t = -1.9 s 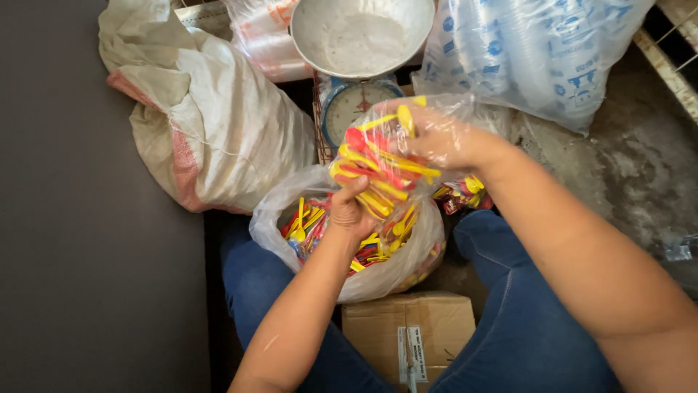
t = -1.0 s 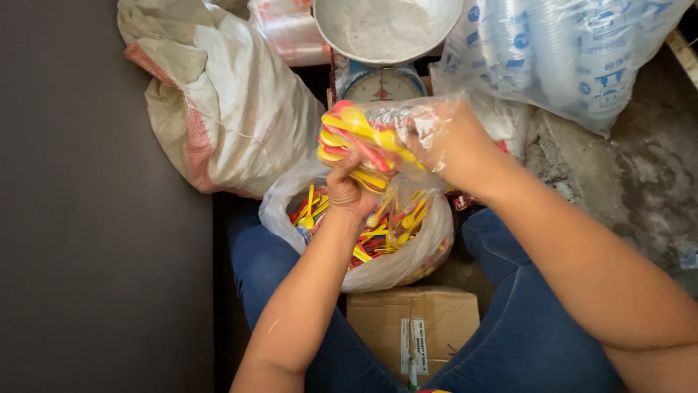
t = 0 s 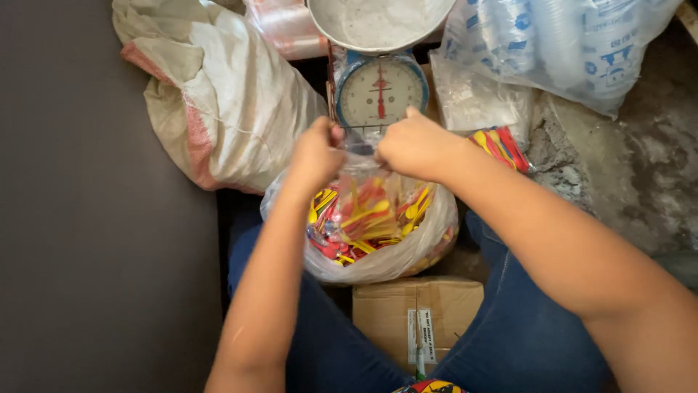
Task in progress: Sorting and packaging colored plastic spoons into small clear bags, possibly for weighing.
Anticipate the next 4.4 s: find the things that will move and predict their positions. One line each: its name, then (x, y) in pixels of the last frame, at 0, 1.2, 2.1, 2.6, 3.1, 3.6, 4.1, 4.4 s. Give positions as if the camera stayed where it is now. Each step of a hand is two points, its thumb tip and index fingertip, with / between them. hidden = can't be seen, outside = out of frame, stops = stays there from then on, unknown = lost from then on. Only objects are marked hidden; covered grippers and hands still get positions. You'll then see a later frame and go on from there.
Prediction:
small clear bag of colored spoons: (362, 202) (328, 193) (334, 191) (336, 187) (339, 183) (350, 189) stops
handful of red, yellow and blue spoons: hidden hidden hidden hidden (387, 179) (329, 117) (342, 144) (338, 156)
left hand: (344, 152)/(336, 137) (321, 161)/(311, 132) (314, 162)/(313, 134) (317, 159)/(318, 132) (320, 160)/(314, 124) (348, 172)/(349, 138) (346, 160)/(345, 130) (339, 168)/(340, 137)
right hand: (393, 167)/(392, 170) (394, 233)/(382, 221) (362, 261)/(367, 247) (390, 250)/(381, 239) (393, 204)/(377, 187) (329, 148)/(315, 123) (359, 167)/(350, 151) (357, 171)/(358, 157)

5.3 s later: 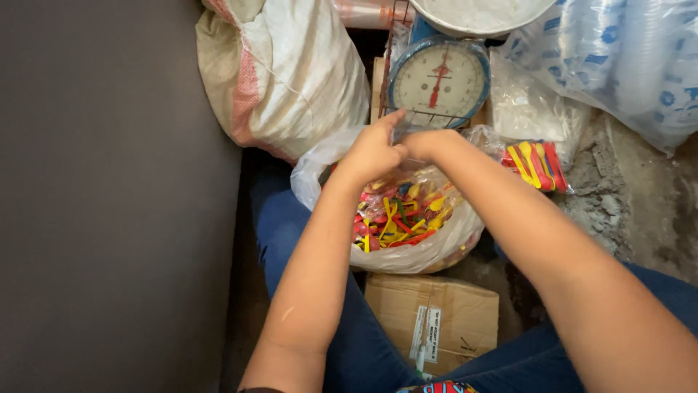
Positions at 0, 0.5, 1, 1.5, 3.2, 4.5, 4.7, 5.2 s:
small clear bag of colored spoons: (395, 180) (397, 180) (400, 179) (392, 182) outside outside stops
tied packet of colored spoons: (534, 165) (534, 165) (534, 165) (534, 165) (569, 183) (556, 162) stops
left hand: (400, 149)/(400, 109) (404, 149)/(409, 108) (402, 149)/(408, 113) (397, 143)/(396, 105) outside (464, 80)/(472, 34) (423, 85)/(428, 56) (464, 59)/(474, 26)
right hand: (397, 177)/(387, 164) (398, 160)/(390, 152) (401, 160)/(392, 150) (394, 146)/(394, 140) (590, 169)/(583, 153) (406, 241)/(409, 227) (380, 241)/(405, 221) (392, 223)/(407, 202)

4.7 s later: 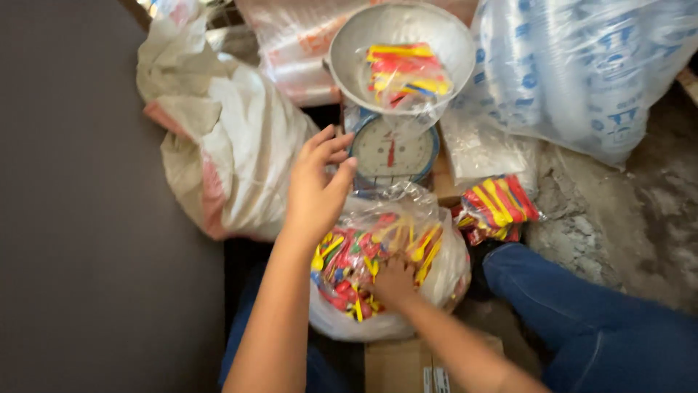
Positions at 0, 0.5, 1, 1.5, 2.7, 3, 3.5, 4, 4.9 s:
small clear bag of colored spoons: (406, 76) (406, 76) (385, 73) (387, 58) (404, 104) (425, 235) (432, 266) (459, 256) (489, 237)
handful of red and yellow spoons: hidden (381, 267) (448, 68) (387, 80) hidden hidden hidden hidden hidden
left hand: (356, 164)/(354, 138) (384, 138)/(385, 110) (374, 109)/(381, 67) (390, 98)/(389, 56) outside/(358, 1) (416, 190)/(417, 157) (463, 220)/(458, 217) (441, 196)/(438, 193) (408, 189)/(413, 164)
right hand: (367, 293)/(388, 266) (374, 273)/(385, 249) (414, 100)/(417, 89) (401, 94)/(400, 74) unknown

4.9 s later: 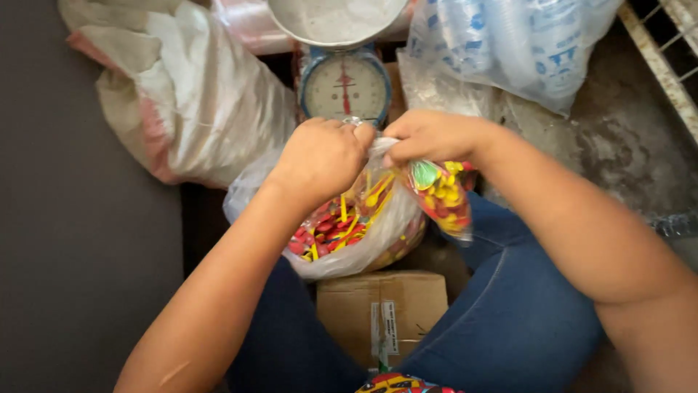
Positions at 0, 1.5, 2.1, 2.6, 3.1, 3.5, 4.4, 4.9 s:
small clear bag of colored spoons: (438, 194) (413, 193) (386, 191) (397, 184) (393, 181) (391, 180) (415, 171) (456, 151)
left hand: (361, 149)/(366, 124) (396, 193)/(390, 184) (380, 163)/(386, 177) (406, 152)/(394, 140) (401, 139)/(399, 129) (400, 142)/(398, 136) (415, 160)/(394, 118) (335, 128)/(328, 117)
right hand: (390, 163)/(392, 170) (416, 166)/(408, 167) (395, 163)/(380, 156) (412, 142)/(402, 139) (421, 129)/(403, 134) (407, 138)/(395, 137) (433, 114)/(426, 126) (493, 65)/(497, 80)

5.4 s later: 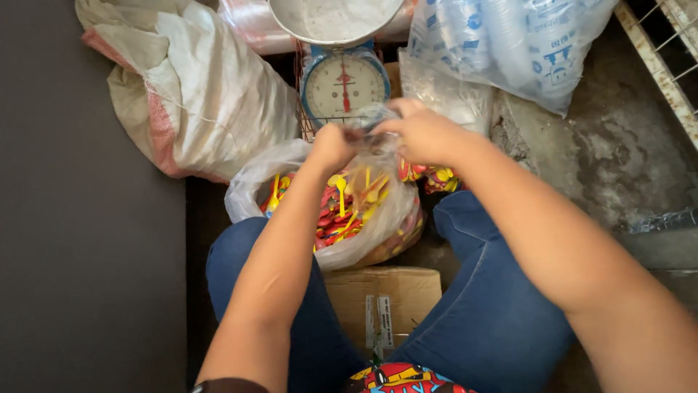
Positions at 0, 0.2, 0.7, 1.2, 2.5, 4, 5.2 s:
small clear bag with some spoons: (365, 169) (345, 174) (330, 160) (295, 158) (295, 136) (288, 166) (264, 186)
large handful of red and yellow spoons: hidden hidden hidden hidden hidden (373, 58) (325, 164)
left hand: (350, 148)/(357, 141) (333, 138)/(353, 124) (285, 151)/(299, 118) (265, 131)/(271, 108) (293, 119)/(297, 97) (302, 146)/(311, 102) (274, 162)/(285, 119)
right hand: (398, 149)/(382, 134) (378, 134)/(376, 126) (378, 97)/(373, 98) (355, 247)/(340, 223) (358, 238)/(357, 232) (343, 109)/(329, 57) (335, 169)/(311, 157)

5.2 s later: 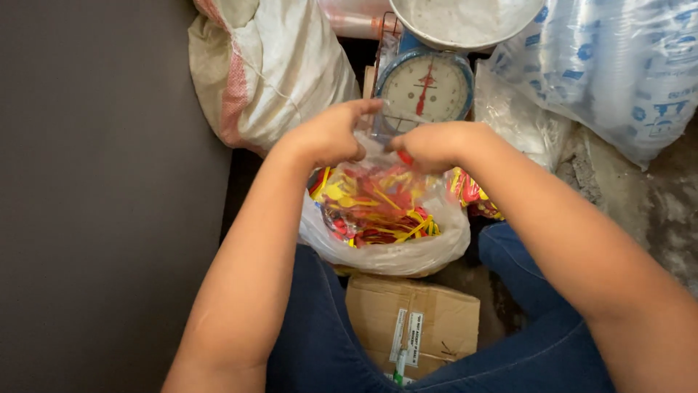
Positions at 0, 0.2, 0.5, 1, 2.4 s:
small clear bag with some spoons: (378, 183) (380, 198) (389, 209) (398, 197) (386, 145)
left hand: (361, 153)/(382, 109) (392, 160)/(415, 113) (402, 178)/(411, 138) (383, 136)/(375, 105) (364, 110)/(368, 107)
right hand: (414, 174)/(387, 155) (386, 177)/(376, 166) (387, 179)/(378, 171) (429, 148)/(436, 159) (410, 229)/(417, 197)

